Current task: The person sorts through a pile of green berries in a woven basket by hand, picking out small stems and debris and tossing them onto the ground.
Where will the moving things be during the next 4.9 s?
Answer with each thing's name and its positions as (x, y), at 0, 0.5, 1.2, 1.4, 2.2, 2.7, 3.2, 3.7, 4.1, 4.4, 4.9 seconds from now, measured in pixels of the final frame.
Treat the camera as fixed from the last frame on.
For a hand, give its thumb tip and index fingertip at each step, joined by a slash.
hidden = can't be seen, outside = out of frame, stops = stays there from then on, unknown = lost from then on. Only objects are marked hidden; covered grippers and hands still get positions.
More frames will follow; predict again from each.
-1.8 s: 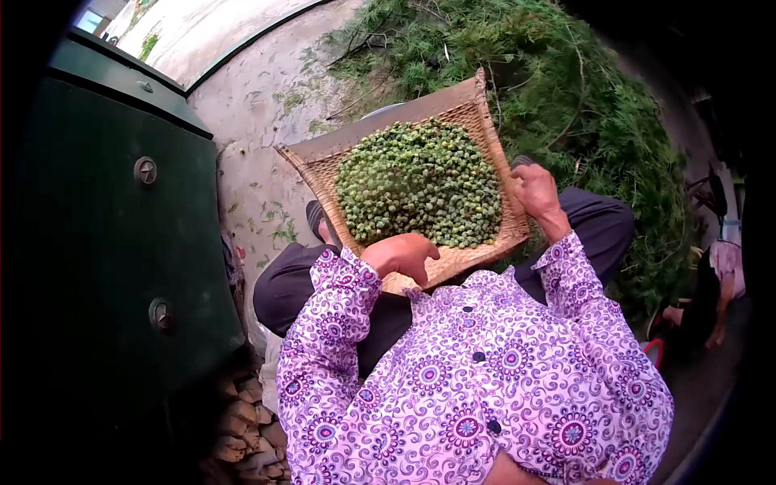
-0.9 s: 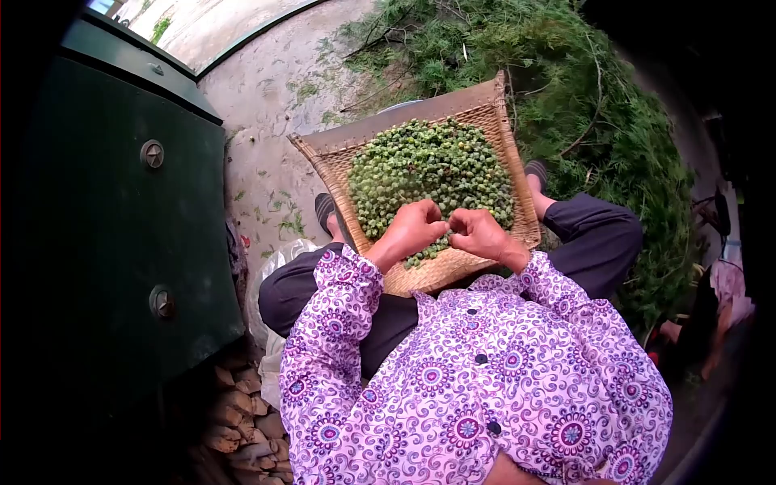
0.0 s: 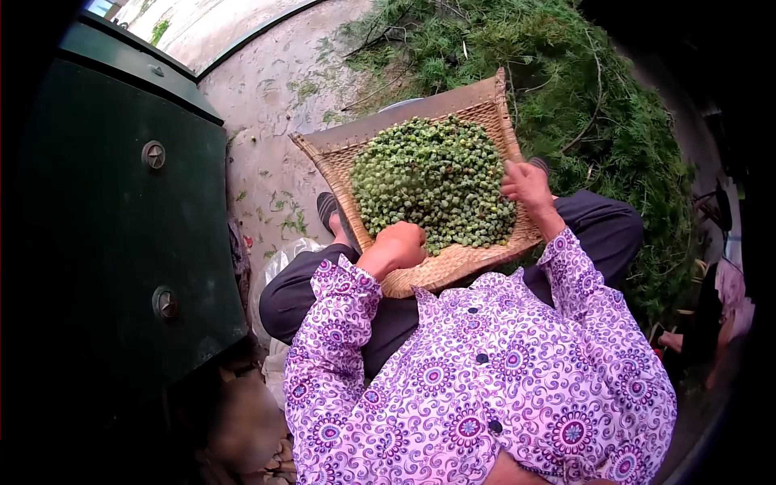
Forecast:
small green sprig: hidden hidden (467, 235) (508, 236) hidden hidden hidden hidden hidden hidden hidden
left hand: (421, 252)/(418, 246) (425, 209)/(417, 203) (466, 239)/(467, 230) (468, 246)/(467, 241) (502, 227)/(519, 209) (471, 235)/(478, 220) (431, 267)/(432, 255) (485, 229)/(489, 222) (466, 231)/(464, 229) (453, 227)/(453, 227) (502, 206)/(499, 207)
right hand: (503, 167)/(499, 174) (441, 243)/(443, 242) (474, 234)/(475, 239) (510, 224)/(511, 227) (619, 104)/(609, 106) (617, 117)/(608, 123) (620, 130)/(610, 133) (620, 128)/(611, 134) (609, 124)/(598, 126) (597, 135)/(588, 139) (509, 212)/(503, 198)

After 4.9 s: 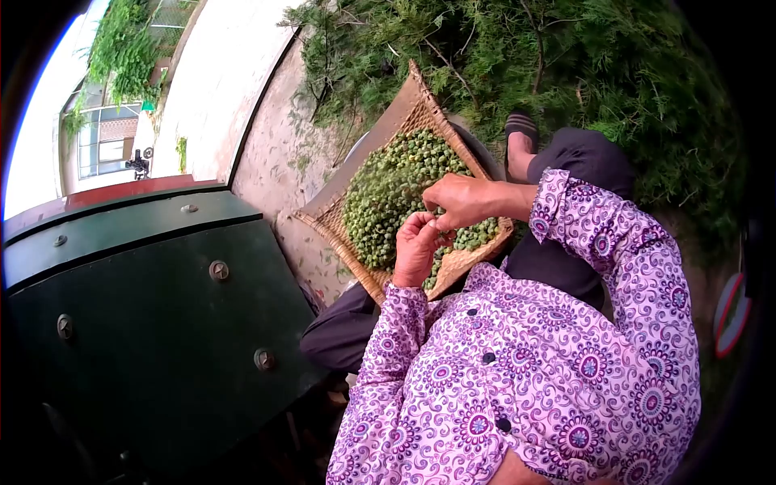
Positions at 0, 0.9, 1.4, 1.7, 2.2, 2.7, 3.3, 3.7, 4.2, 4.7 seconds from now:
small green stem: (434, 219) (401, 222) (399, 225) (403, 244) hidden hidden hidden hidden hidden hidden
left hand: (436, 220)/(437, 220) (397, 222)/(398, 218) (393, 225)/(392, 218) (391, 243)/(392, 238) (404, 266)/(406, 264) (424, 262)/(422, 265) (415, 258)/(411, 255) (403, 257)/(399, 254) (444, 245)/(439, 246) (434, 243)/(433, 247)
right hand: (440, 225)/(437, 209) (402, 213)/(399, 217) (401, 219)/(399, 220) (410, 239)/(405, 239) (437, 258)/(431, 247) (428, 251)/(424, 245) (430, 258)/(417, 237) (438, 238)/(435, 236) (441, 232)/(447, 220) (440, 236)/(437, 223)

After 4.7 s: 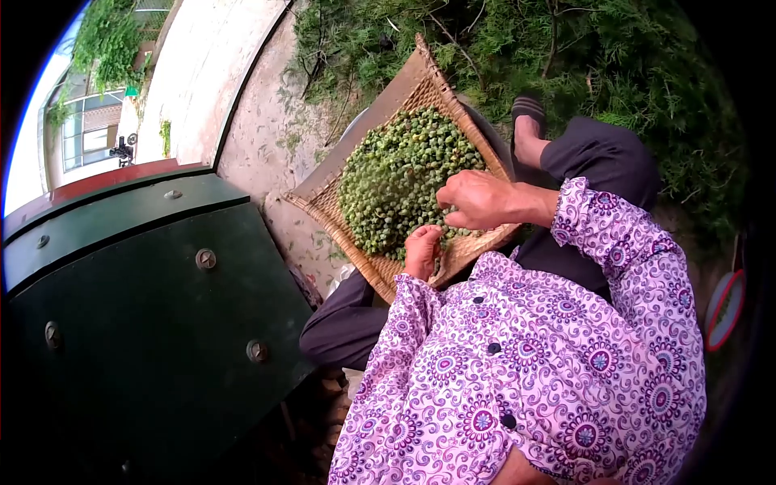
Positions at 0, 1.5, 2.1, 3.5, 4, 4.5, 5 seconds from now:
left hand: (440, 227)/(439, 231) (473, 232)/(471, 229) (446, 223)/(445, 222) (441, 206)/(440, 209) (499, 135)/(486, 105) (488, 232)/(490, 211) (430, 260)/(434, 250)
right hand: (455, 220)/(450, 206) (462, 205)/(456, 191) (485, 209)/(479, 205) (469, 201)/(447, 172) (484, 70)/(479, 41) (478, 101)/(467, 83) (470, 120)/(461, 101)

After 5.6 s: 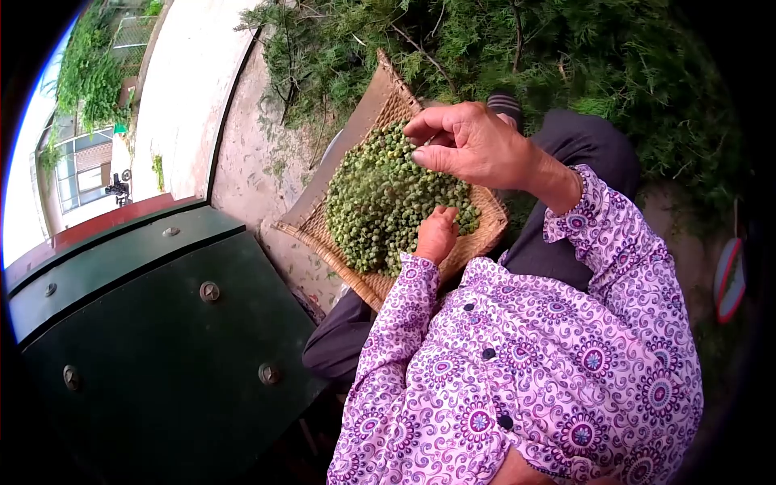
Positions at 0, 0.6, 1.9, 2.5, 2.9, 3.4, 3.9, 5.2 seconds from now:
left hand: (455, 225)/(456, 212) (427, 217)/(428, 212) (404, 253)/(401, 262) (394, 239)/(393, 242) (406, 240)/(401, 239) (425, 246)/(426, 240) (425, 244)/(429, 240) (379, 213)/(377, 205)
right hand: (418, 156)/(411, 134) (421, 215)/(404, 176) (427, 226)/(426, 216) (435, 234)/(433, 230) (428, 249)/(410, 233) (455, 219)/(453, 219) (447, 227)/(446, 223) (442, 222)/(444, 219)

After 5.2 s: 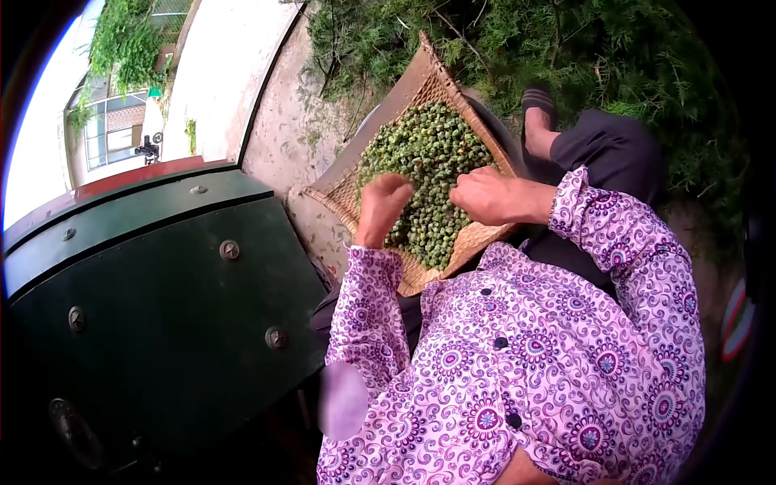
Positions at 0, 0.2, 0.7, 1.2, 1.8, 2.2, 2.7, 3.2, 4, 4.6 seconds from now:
pile of green berries: (424, 179) (424, 179) (424, 179) (424, 179) (424, 179) (424, 179) (424, 179) (424, 179) (408, 186) (396, 197)
left hand: (409, 188)/(408, 180) (417, 257)/(410, 253) (428, 261)/(427, 262) (422, 252)/(423, 255) (409, 249)/(408, 248) (410, 253)/(410, 252) (425, 237)/(430, 240) (310, 267)/(307, 264) (301, 191)/(302, 177) (320, 189)/(320, 178)
right hand: (471, 203)/(472, 201) (471, 213)/(475, 210) (478, 225)/(472, 215) (469, 232)/(464, 229) (478, 232)/(476, 227) (477, 232)/(474, 226) (432, 249)/(425, 235) (486, 180)/(481, 173) (434, 241)/(432, 231) (430, 241)/(435, 239)

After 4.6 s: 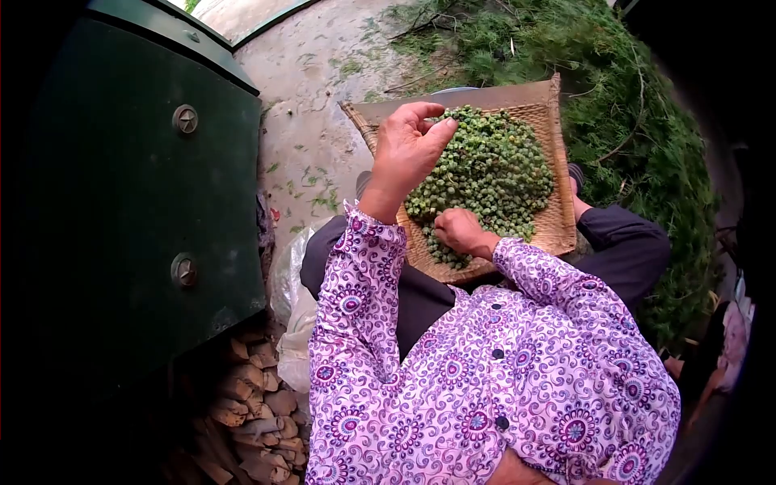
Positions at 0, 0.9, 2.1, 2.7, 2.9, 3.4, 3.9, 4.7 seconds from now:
small green sprig: hidden hidden hidden hidden hidden (520, 193) (513, 209) (494, 212)
left hand: (450, 123)/(440, 111) (523, 203)/(523, 198) (502, 178)/(495, 161) (489, 183)/(482, 164) (491, 182)/(483, 165) (503, 193)/(501, 165) (505, 220)/(505, 215) (488, 219)/(486, 214)
right hand: (440, 231)/(443, 231) (527, 187)/(525, 195) (474, 227)/(482, 192) (520, 197)/(524, 183) (517, 179)/(520, 170) (525, 190)/(526, 190) (521, 208)/(519, 204) (503, 206)/(500, 203)

